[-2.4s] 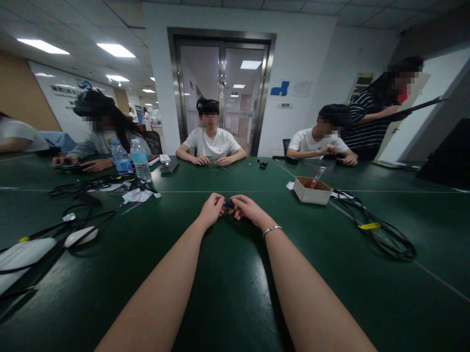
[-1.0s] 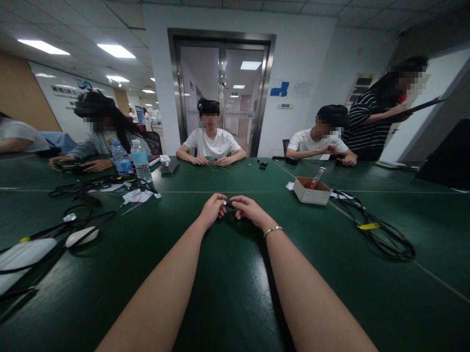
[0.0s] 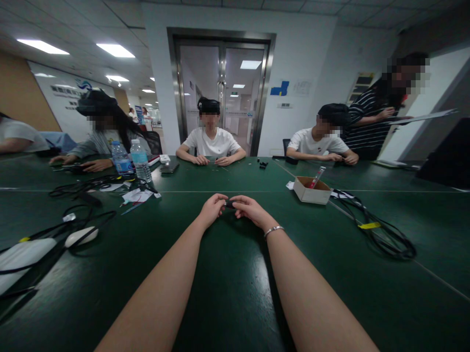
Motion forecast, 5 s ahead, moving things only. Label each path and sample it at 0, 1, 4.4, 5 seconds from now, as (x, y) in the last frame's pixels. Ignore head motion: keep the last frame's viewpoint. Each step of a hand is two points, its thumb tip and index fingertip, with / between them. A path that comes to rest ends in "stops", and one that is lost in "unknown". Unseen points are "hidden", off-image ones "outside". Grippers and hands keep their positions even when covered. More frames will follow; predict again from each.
right hand: (232, 205)/(231, 201) (233, 204)/(231, 200) (306, 206)/(301, 196) (224, 206)/(226, 201)

